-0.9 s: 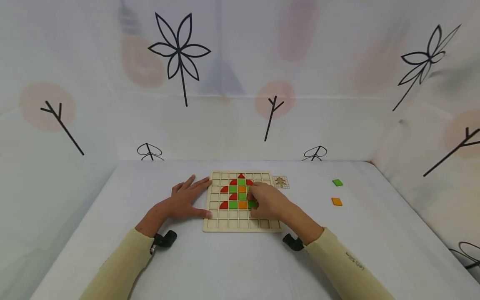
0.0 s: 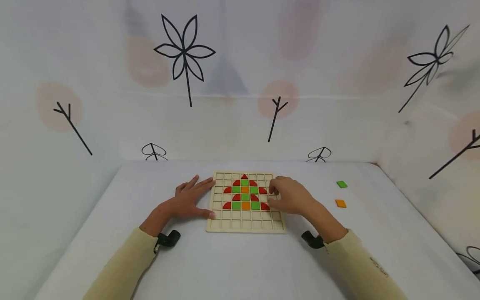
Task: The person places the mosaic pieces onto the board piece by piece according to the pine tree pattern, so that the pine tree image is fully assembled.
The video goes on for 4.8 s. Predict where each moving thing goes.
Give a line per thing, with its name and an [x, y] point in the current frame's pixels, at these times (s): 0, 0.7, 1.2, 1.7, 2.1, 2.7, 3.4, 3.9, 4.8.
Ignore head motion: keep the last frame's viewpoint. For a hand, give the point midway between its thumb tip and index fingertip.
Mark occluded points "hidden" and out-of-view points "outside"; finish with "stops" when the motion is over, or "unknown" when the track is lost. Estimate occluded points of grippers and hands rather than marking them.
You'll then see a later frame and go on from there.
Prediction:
green square tile: [342, 184] [342, 184] [342, 184] [343, 187] [341, 188] [323, 184] [281, 197] [254, 207] [246, 214]
right hand: [278, 199] [342, 194] [353, 184] [350, 191] [349, 192] [331, 188] [288, 200] [262, 210] [254, 215]

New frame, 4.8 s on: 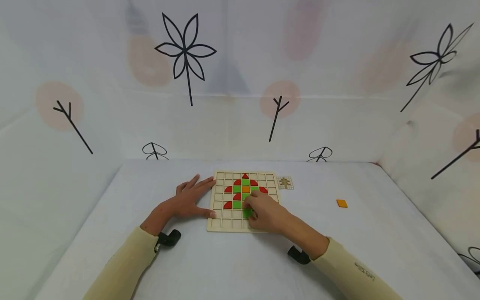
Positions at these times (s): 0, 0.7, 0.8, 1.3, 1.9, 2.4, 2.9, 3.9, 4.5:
orange square tile: [342, 203] [342, 203] [342, 203] [342, 203] [342, 203] [342, 203] [337, 203] [286, 213] [259, 222]
right hand: [255, 215] [254, 216] [255, 215] [291, 207] [339, 201] [348, 206] [344, 207] [293, 217] [265, 225]

